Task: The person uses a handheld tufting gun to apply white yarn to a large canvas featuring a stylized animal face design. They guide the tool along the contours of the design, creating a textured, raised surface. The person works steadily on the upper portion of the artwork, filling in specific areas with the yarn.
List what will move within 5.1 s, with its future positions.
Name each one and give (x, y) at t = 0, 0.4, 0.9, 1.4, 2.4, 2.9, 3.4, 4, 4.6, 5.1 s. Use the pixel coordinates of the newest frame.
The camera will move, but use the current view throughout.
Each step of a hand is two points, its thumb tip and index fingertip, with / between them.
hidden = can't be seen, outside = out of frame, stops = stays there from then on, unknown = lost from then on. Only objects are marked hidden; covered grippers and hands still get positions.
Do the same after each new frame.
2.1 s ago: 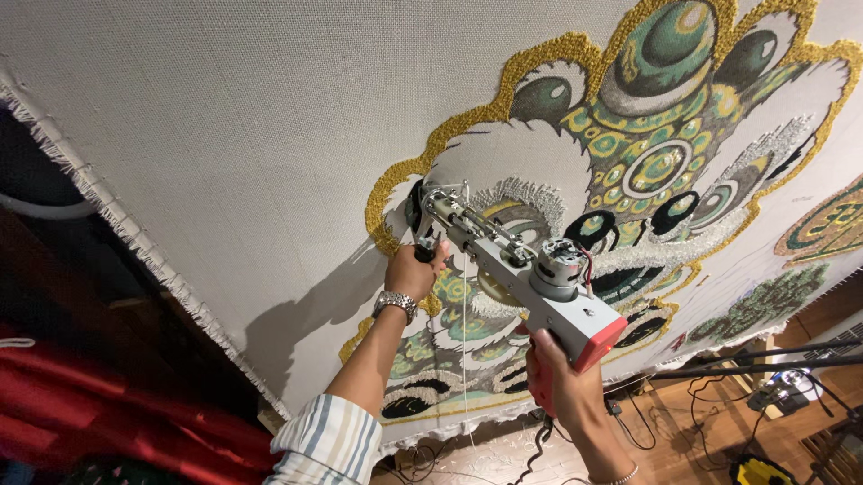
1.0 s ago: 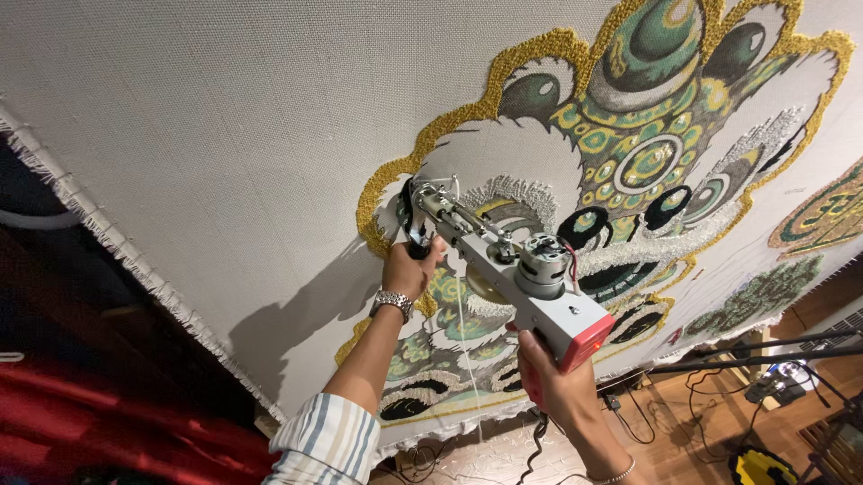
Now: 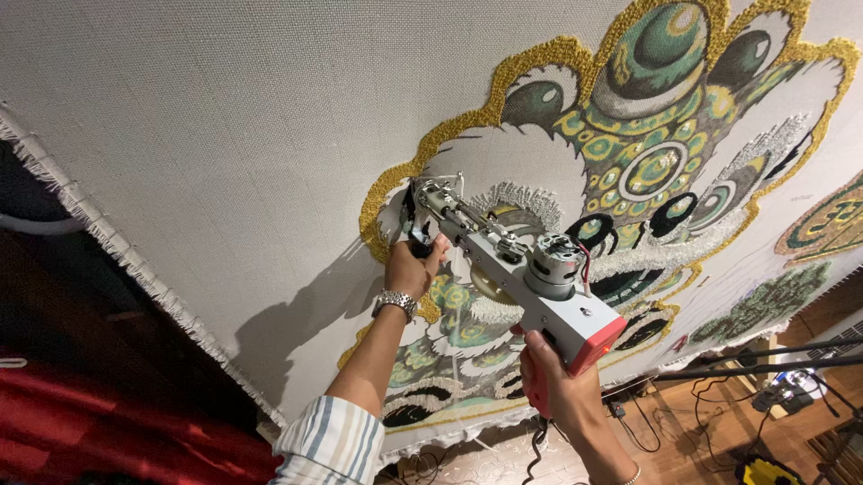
grey and red tufting gun: (534, 287) (541, 282) (545, 279) (549, 276) (580, 276) (629, 291) (609, 298) (598, 298) (592, 297) (584, 288)
white yarn strand: (458, 337) (483, 341) (462, 332) (465, 343) (483, 344) (492, 354) (490, 365) (475, 369) stops
left hand: (444, 237)/(444, 252) (446, 232)/(439, 261) (445, 233)/(436, 262) (446, 229)/(434, 254) (483, 252)/(476, 243) (501, 260)/(504, 267) (494, 277)/(496, 280) (489, 283)/(488, 290) stops
right hand: (530, 334)/(517, 335) (546, 322)/(521, 335) (553, 317)/(523, 334) (557, 318)/(517, 332) (609, 323)/(554, 326) (689, 350)/(610, 344) (662, 357)/(593, 352) (647, 351)/(583, 354) (639, 344)/(575, 350) (628, 334)/(571, 344)

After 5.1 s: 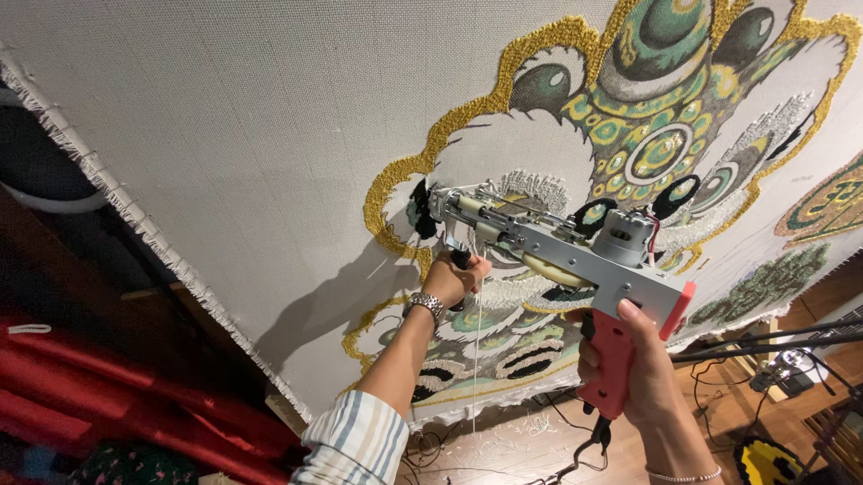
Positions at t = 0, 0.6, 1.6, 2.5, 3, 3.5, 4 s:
grey and red tufting gun: (585, 265) (537, 262) (540, 257) (550, 257) (607, 259) (628, 262) (649, 263)
white yarn strand: (477, 344) (462, 325) (493, 313) (505, 320) (510, 333) (516, 338) (509, 335)
left hand: (490, 264)/(486, 273) (460, 232)/(462, 236) (456, 219)/(461, 231) (468, 223)/(460, 226) (506, 245)/(494, 232) (520, 244)/(503, 227) (522, 247)/(513, 253)
right hand: (626, 305)/(572, 318) (536, 307)/(532, 318) (536, 303)/(530, 315) (553, 299)/(532, 304) (648, 307)/(588, 308) (673, 315)/(625, 302) (705, 322)/(633, 305)

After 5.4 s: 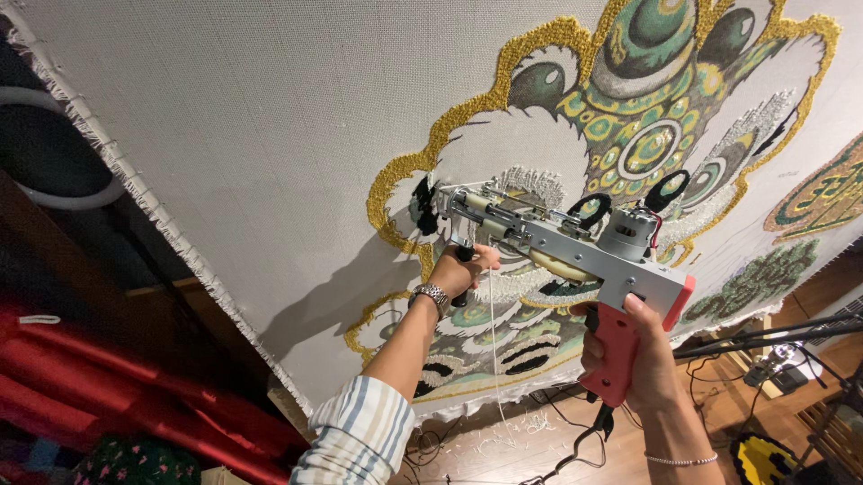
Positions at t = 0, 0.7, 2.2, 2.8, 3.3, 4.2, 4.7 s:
grey and red tufting gun: (591, 261) (566, 256) (551, 253) (556, 248) (555, 245) (645, 259) (716, 280)
white yarn strand: (494, 337) (490, 325) (508, 321) hidden hidden (563, 333) (597, 362)
left hand: (496, 254)/(495, 258) (484, 241)/(483, 248) (470, 233)/(466, 234) (471, 227)/(467, 232) (467, 220)/(473, 222) (541, 253)/(541, 255) (600, 274)/(606, 284)
right hand: (633, 300)/(576, 312) (590, 289)/(553, 300) (568, 290)/(550, 306) (574, 284)/(541, 299) (574, 280)/(541, 297) (724, 301)/(644, 309) (675, 335)/(646, 305)

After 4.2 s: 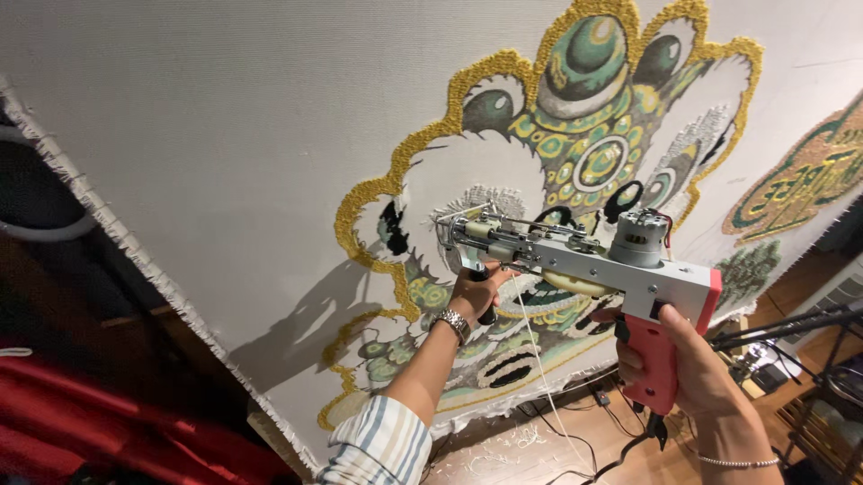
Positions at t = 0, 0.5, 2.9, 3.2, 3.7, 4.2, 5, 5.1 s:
grey and red tufting gun: (604, 272) (673, 288) (568, 335) (571, 331) (624, 309) (621, 305) (595, 302) (593, 300)
white yarn strand: (534, 348) (570, 374) (760, 329) (678, 418) (495, 390) (504, 381) (477, 372) (473, 370)
left hand: (512, 271)/(512, 273) (567, 289)/(574, 298) (503, 314)/(501, 315) (493, 310)/(485, 308) (518, 295)/(517, 296) (509, 306)/(510, 306) (497, 299)/(493, 307) (492, 295)/(489, 298)
right hand: (670, 307)/(605, 319) (638, 342)/(613, 316) (841, 248)/(853, 252) (732, 369)/(738, 336) (663, 376)/(646, 362) (641, 354)/(631, 349) (624, 351)/(597, 354) (618, 346)/(592, 352)

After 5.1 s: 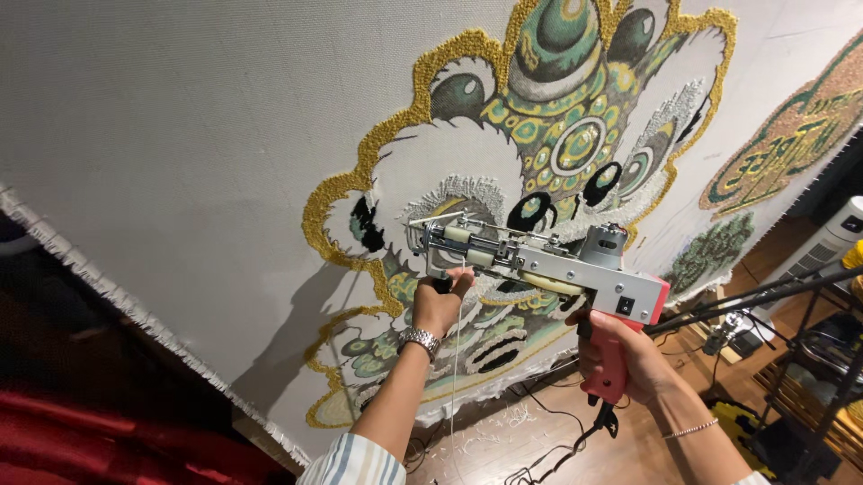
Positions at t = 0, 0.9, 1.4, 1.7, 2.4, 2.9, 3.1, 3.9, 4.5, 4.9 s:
grey and red tufting gun: (570, 272) (535, 265) (538, 265) (536, 262) (527, 261) (509, 264) (494, 264) (515, 273) (552, 288) (537, 288)
white yarn strand: (456, 350) (441, 358) (443, 360) (439, 357) (441, 356) (436, 347) (428, 345) (429, 352) (440, 371) (427, 377)
left hand: (472, 275)/(468, 278) (443, 263)/(441, 264) (443, 262)/(443, 270) (444, 262)/(443, 268) (438, 263)/(437, 263) (429, 256)/(428, 257) (417, 252)/(420, 258) (440, 264)/(431, 269) (450, 279)/(451, 284) (445, 298)/(440, 307)
right hand: (596, 315)/(571, 323) (550, 313)/(536, 323) (548, 311)/(537, 322) (546, 310)/(532, 319) (534, 306)/(527, 318) (504, 308)/(508, 319) (485, 311)/(491, 324) (514, 320)/(512, 321) (560, 336)/(542, 331) (549, 338)/(529, 338)

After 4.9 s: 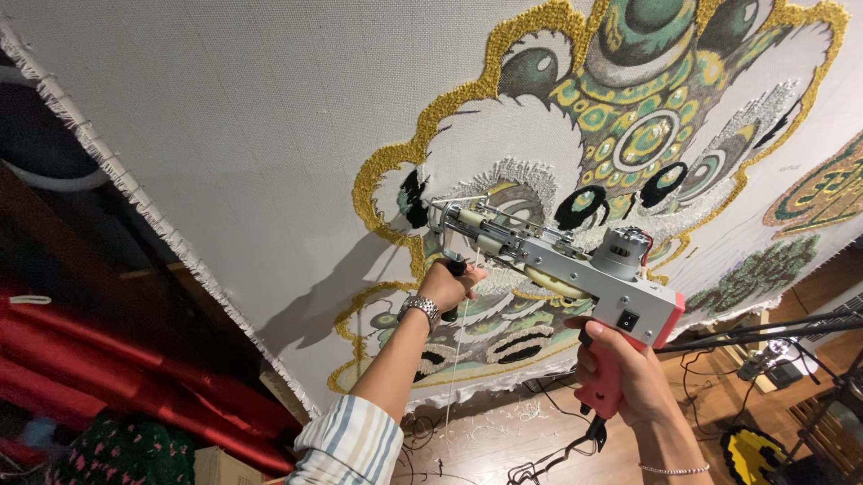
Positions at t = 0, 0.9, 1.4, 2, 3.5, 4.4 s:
grey and red tufting gun: (584, 276) (581, 275) (558, 266) (522, 267) (531, 270) (595, 279)
white yarn strand: (457, 348) (459, 347) (457, 343) (451, 324) (437, 325) (466, 347)
left hand: (483, 274)/(477, 281) (484, 272)/(472, 273) (476, 257)/(467, 267) (449, 238)/(443, 249) (455, 239)/(451, 244) (488, 255)/(488, 257)
right hand: (593, 328)/(570, 325) (586, 323)/(563, 322) (561, 313)/(547, 316) (509, 311)/(510, 318) (520, 317)/(521, 320) (599, 329)/(577, 319)

